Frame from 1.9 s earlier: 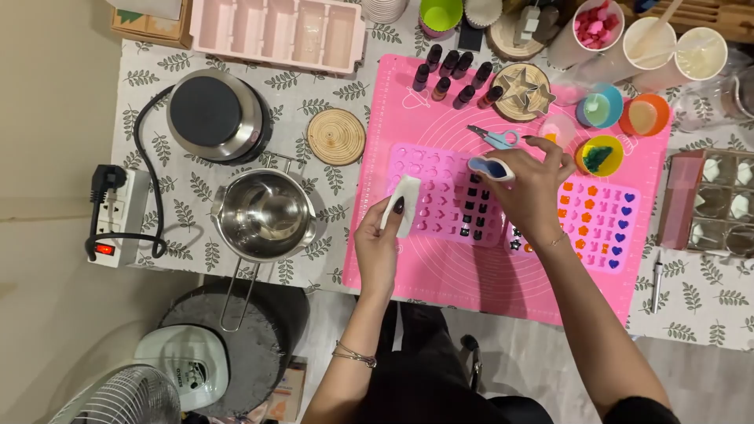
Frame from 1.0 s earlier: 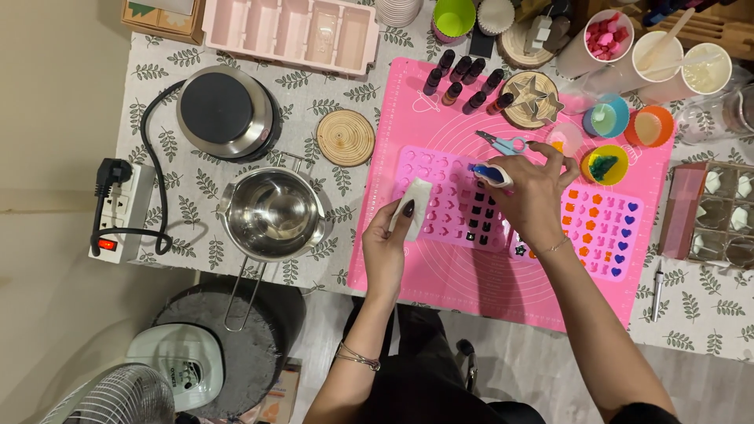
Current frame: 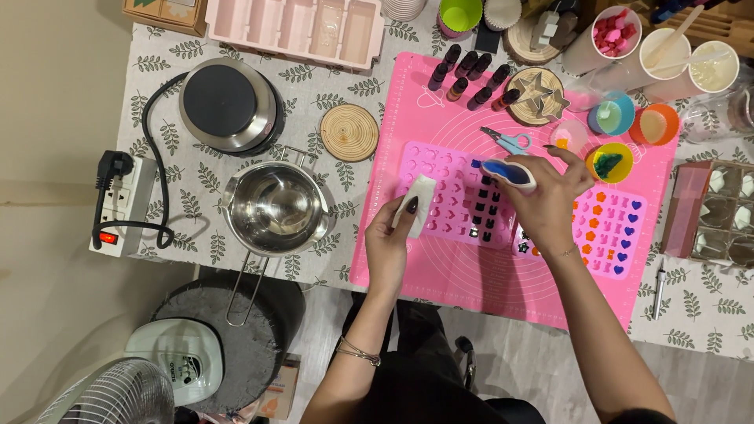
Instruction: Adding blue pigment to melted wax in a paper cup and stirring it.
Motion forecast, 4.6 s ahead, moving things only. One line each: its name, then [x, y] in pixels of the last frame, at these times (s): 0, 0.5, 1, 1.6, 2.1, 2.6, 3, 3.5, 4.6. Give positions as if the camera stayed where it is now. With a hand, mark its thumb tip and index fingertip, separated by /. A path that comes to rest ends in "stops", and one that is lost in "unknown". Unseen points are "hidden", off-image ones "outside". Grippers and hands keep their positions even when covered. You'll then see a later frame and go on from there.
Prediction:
white paper cup with blue wax: [510, 177] [511, 183] [497, 187] [493, 187] [494, 187] [506, 188] [513, 186] [507, 191] [494, 197]
right hand: [494, 179]/[506, 165] [498, 188]/[507, 173] [488, 200]/[493, 177] [489, 199]/[491, 179] [488, 198]/[490, 177] [494, 189]/[503, 179] [501, 192]/[510, 176] [493, 196]/[503, 182] [491, 208]/[491, 187]

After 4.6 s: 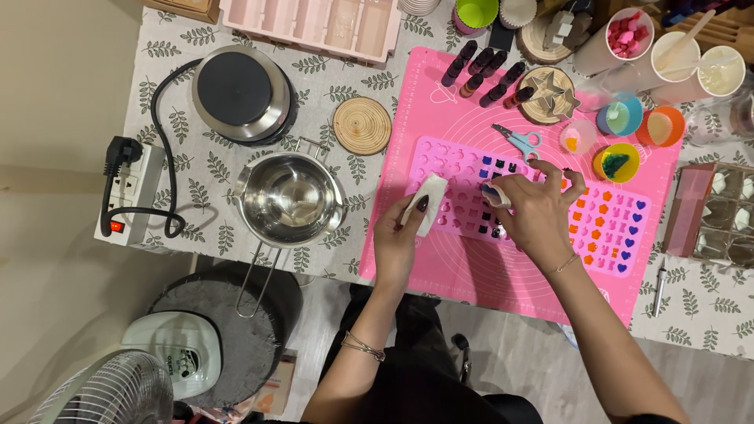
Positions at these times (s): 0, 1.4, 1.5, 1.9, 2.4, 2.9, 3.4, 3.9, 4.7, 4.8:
white paper cup with blue wax: [496, 197] [501, 195] [501, 195] [511, 199] [524, 198] [525, 196] [504, 208] [491, 205] stops
right hand: [493, 207]/[493, 187] [493, 205]/[496, 185] [493, 206]/[496, 185] [497, 200]/[508, 189] [508, 206]/[525, 188] [510, 204]/[527, 187] [489, 211]/[501, 200] [487, 212]/[489, 195] stops

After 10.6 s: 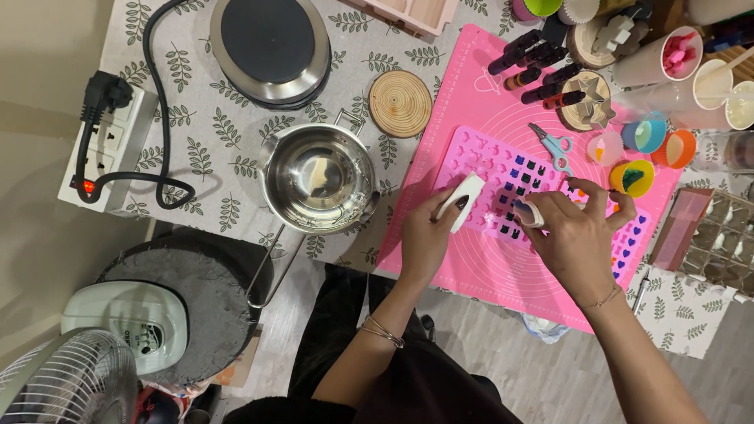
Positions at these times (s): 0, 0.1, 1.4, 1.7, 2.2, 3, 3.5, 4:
white paper cup with blue wax: [529, 213] [530, 213] [529, 213] [526, 212] [530, 214] [528, 213] [510, 223] [503, 218]
right hand: [520, 217]/[532, 202] [521, 218]/[532, 202] [520, 217]/[533, 206] [515, 216]/[528, 205] [514, 215]/[530, 206] [510, 215]/[528, 203] [501, 227]/[512, 215] [500, 223]/[508, 209]

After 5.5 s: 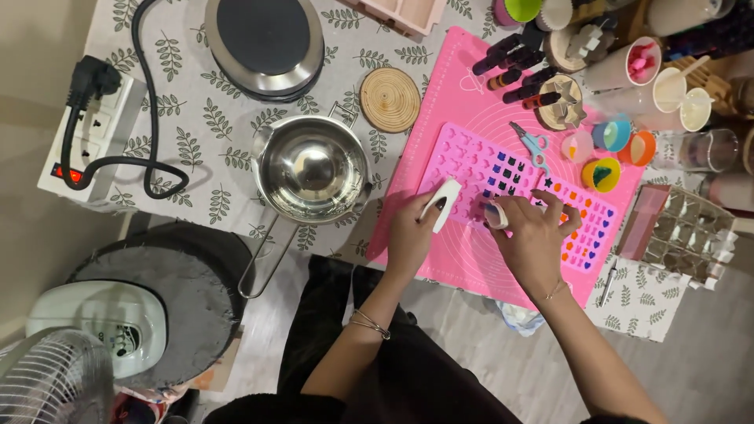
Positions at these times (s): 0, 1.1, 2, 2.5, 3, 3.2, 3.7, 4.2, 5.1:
white paper cup with blue wax: [495, 216] [506, 216] [506, 215] [504, 214] [511, 215] [518, 215] [527, 226] [520, 236] [571, 252]
folded white tissue: [442, 204] [444, 202] [445, 202] [446, 203] [445, 202] [446, 202] [448, 202] [441, 209] [414, 253]
left hand: [438, 205]/[441, 191] [440, 204]/[441, 191] [441, 205]/[443, 191] [442, 205]/[443, 191] [442, 204]/[442, 194] [442, 203]/[442, 195] [447, 203]/[442, 196] [438, 209]/[436, 203] [403, 259]/[413, 241]
right hand: [493, 222]/[497, 203] [498, 219]/[509, 203] [502, 222]/[507, 203] [497, 216]/[507, 201] [499, 222]/[512, 207] [499, 220]/[518, 206] [528, 203]/[526, 211] [535, 210]/[513, 208] [563, 268]/[577, 226]

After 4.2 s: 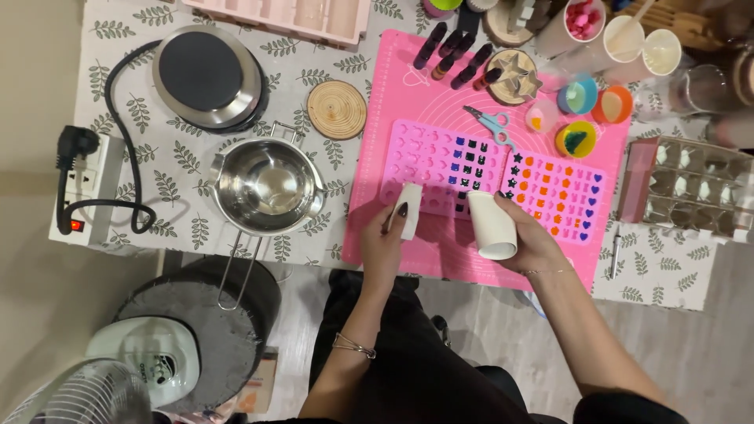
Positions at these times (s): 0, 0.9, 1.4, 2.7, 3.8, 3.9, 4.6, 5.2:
white paper cup with blue wax: [492, 225] [526, 231] outside outside [600, 402] [592, 376] [585, 230] [644, 141]
folded white tissue: [408, 210] [380, 254] [365, 322] outside outside [538, 422] hidden hidden
left hand: [403, 210]/[404, 205] [368, 261]/[379, 243] [400, 318]/[397, 310] outside/[670, 401] outside/[591, 381] outside/[585, 341] [607, 275]/[577, 180] [655, 195]/[638, 88]
right hand: [501, 197]/[483, 199] [520, 248]/[529, 205] [747, 423]/outside outside outside/[617, 333] outside/[609, 316] [666, 59]/[667, 59] [707, 58]/[700, 52]

